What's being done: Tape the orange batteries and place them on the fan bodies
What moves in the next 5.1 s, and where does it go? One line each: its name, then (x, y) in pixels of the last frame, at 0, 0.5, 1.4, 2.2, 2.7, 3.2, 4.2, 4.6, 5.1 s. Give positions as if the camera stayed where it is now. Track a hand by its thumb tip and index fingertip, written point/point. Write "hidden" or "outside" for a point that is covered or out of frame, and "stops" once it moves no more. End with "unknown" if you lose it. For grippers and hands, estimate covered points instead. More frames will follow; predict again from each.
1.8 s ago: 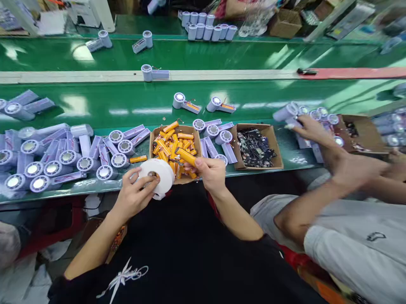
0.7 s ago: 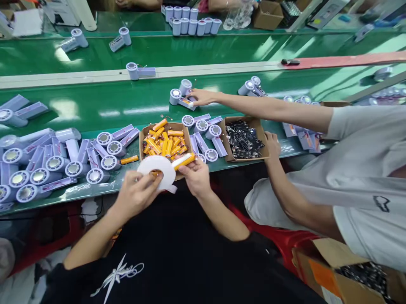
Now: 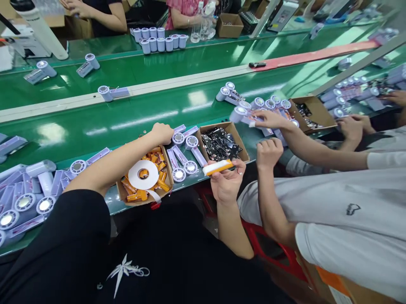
white tape roll: (143, 174) (143, 174) (144, 175) (113, 185) (128, 193) (131, 190) (141, 170) stops
orange battery: (218, 168) (155, 118) (182, 118) stops
orange battery: hidden hidden hidden hidden (120, 178) (134, 198) (208, 162) (202, 143) (147, 120)
lavender fan body: (173, 131) (145, 126) (174, 115) stops
lavender fan body: (183, 135) (183, 135) (183, 135) (183, 135) (183, 135) (183, 135) (184, 137) (169, 127) (147, 128)
left hand: (172, 144)/(171, 138) (143, 127)/(144, 127) (149, 179)/(153, 167) (113, 198)/(118, 188) (121, 205)/(132, 198) (121, 201)/(137, 192) (179, 151)/(181, 140) (157, 136)/(161, 131) (144, 131)/(147, 129)
right hand: (213, 172)/(227, 160) (153, 124)/(150, 112) (173, 153)/(169, 151) (140, 146)/(133, 143) (140, 171)/(154, 158) (144, 189)/(152, 177) (209, 163)/(221, 160) (201, 150)/(209, 138) (154, 127)/(150, 116)

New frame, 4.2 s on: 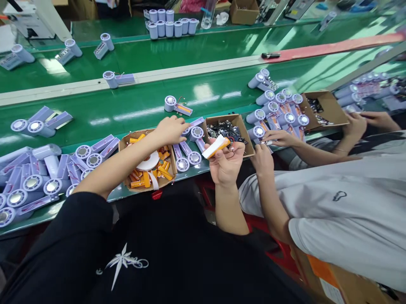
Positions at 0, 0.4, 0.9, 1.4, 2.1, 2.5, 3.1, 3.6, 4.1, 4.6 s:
white tape roll: (147, 160) (147, 160) (147, 160) (147, 160) (147, 160) (139, 168) (130, 176) (132, 174) (132, 176) (130, 172)
orange battery: (217, 148) (211, 138) (162, 112) (162, 118) (190, 91) stops
lavender fan body: (190, 127) (175, 117) (153, 117) (155, 117) (182, 100) stops
left hand: (183, 141)/(187, 131) (162, 125)/(166, 121) (149, 120)/(152, 118) (154, 112)/(157, 111) (156, 138)/(157, 131) (142, 187)/(139, 171) (127, 187)/(131, 182) (131, 187)/(134, 181) stops
right hand: (216, 152)/(227, 150) (209, 138)/(217, 128) (159, 116)/(156, 105) (160, 120)/(158, 114) (179, 133)/(176, 132) (144, 199)/(148, 201) (154, 161)/(159, 165) (162, 148)/(162, 145) (137, 147)/(137, 136) (147, 157)/(144, 140)

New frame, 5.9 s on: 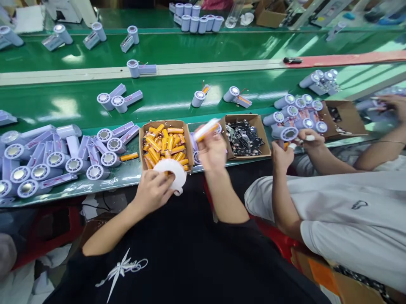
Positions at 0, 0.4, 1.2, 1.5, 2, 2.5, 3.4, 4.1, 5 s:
white tape roll: (170, 174) (163, 148) (171, 137) (171, 137) (171, 137) (169, 138) (143, 154) (152, 157) (162, 142)
orange battery: (207, 131) (280, 153) (245, 102) (187, 94) (202, 94) (223, 94) stops
orange battery: hidden hidden hidden hidden hidden hidden hidden (175, 150) (235, 129)
lavender fan body: (218, 129) (218, 129) (177, 100) (176, 104) (178, 102) (221, 95) stops
left hand: (171, 179)/(171, 171) (200, 137)/(198, 133) (175, 91)/(174, 93) (174, 95)/(174, 96) (179, 96)/(181, 97) (162, 151)/(169, 145) (137, 167)/(146, 160) (141, 166)/(155, 162) (168, 147)/(167, 140)
right hand: (204, 127)/(204, 124) (269, 158)/(282, 148) (229, 116)/(243, 105) (185, 105)/(184, 96) (180, 112)/(180, 106) (202, 155)/(198, 154) (166, 138)/(171, 136) (164, 156)/(169, 142) (232, 129)/(244, 118)

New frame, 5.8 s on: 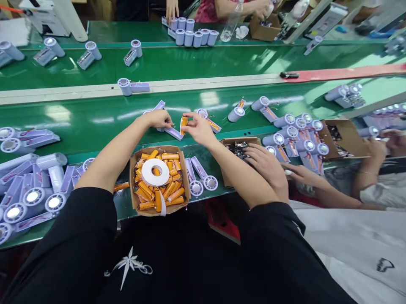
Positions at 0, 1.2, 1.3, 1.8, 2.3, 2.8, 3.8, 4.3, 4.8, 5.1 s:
white tape roll: (155, 171) (154, 169) (151, 168) (129, 184) (146, 197) (146, 195) (153, 183) stops
orange battery: (184, 125) (219, 126) stops
orange battery: hidden hidden hidden hidden (151, 221) (157, 235) (241, 182) (204, 142) (168, 130) (171, 129)
lavender fan body: (169, 130) (203, 121) stops
lavender fan body: (154, 109) (154, 109) (154, 109) (154, 109) (154, 109) (154, 109) (187, 106) (160, 123) (161, 135) (164, 134)
left hand: (169, 128)/(170, 128) (147, 183)/(156, 178) (146, 186)/(153, 178) (125, 200)/(132, 194) (137, 210)/(148, 204) (132, 207)/(150, 201) (188, 127)/(188, 109) (151, 131)/(157, 127) (159, 136)/(165, 135) (162, 135)/(165, 135)
right hand: (179, 128)/(180, 116) (196, 188)/(192, 186) (180, 197)/(176, 187) (163, 170)/(160, 165) (175, 183)/(182, 172) (164, 206)/(166, 181) (234, 184)/(239, 179) (198, 143)/(206, 129) (171, 133)/(171, 122) (173, 133)/(173, 122)

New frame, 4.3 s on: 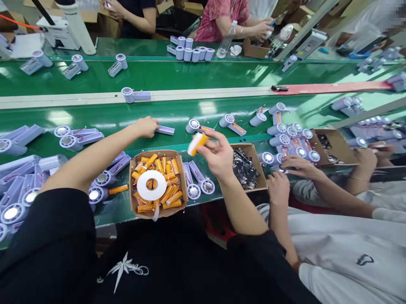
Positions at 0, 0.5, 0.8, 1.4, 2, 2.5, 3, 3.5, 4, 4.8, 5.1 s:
white tape roll: (152, 185) (152, 185) (152, 185) (152, 185) (152, 185) (143, 199) (127, 202) (135, 201) (147, 211) (162, 191) (155, 178)
orange battery: (199, 144) (170, 135) (172, 134) (170, 139) (198, 122) stops
orange battery: hidden hidden hidden hidden hidden hidden hidden hidden (166, 215) (236, 167) (225, 194)
lavender fan body: (160, 128) (160, 140) (163, 139) (167, 138) (193, 130) stops
lavender fan body: (78, 141) (78, 141) (78, 141) (78, 141) (78, 141) (78, 141) (78, 141) (78, 141) (78, 141) (78, 141) (110, 141)
left hand: (151, 136)/(157, 133) (158, 141)/(164, 140) (161, 140)/(164, 140) (170, 133)/(172, 133) (162, 156)/(167, 147) (141, 213)/(144, 202) (122, 213)/(128, 209) (130, 212)/(137, 206) (134, 219)/(150, 216) (156, 210)/(168, 201) unknown
right hand: (195, 147)/(202, 134) (170, 138)/(170, 128) (172, 138)/(172, 128) (171, 144)/(171, 135) (192, 181)/(193, 182) (148, 228)/(153, 232) (167, 197)/(164, 189) (165, 199)/(166, 194) (165, 204)/(172, 184) (220, 166)/(225, 152) (214, 191)/(227, 169)

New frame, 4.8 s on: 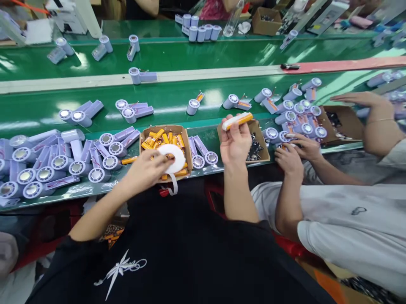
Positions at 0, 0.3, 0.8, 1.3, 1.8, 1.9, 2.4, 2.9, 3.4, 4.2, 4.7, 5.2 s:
white tape roll: (170, 158) (164, 148) (164, 148) (164, 148) (164, 148) (164, 148) (164, 148) (164, 148) (156, 150) (147, 165) (158, 174) (151, 167)
orange battery: (238, 122) (229, 140) (165, 96) (153, 100) (166, 98) (166, 102) (160, 112) (165, 114) (176, 118) stops
orange battery: hidden hidden hidden hidden hidden hidden hidden hidden hidden (185, 147) (180, 157) (173, 164)
lavender fan body: (135, 113) (140, 115) (147, 118) (153, 116) (159, 117) (159, 117) (156, 116) (160, 113) (168, 116) stops
right hand: (224, 129)/(229, 121) (218, 152)/(231, 136) (167, 120)/(171, 103) (156, 117)/(154, 105) (165, 114)/(165, 102) (167, 115)/(166, 105) (169, 122)/(164, 118) (169, 122)/(166, 120) (161, 183)/(167, 188) (181, 145)/(173, 144) (180, 165)/(172, 167) (177, 171)/(170, 152)

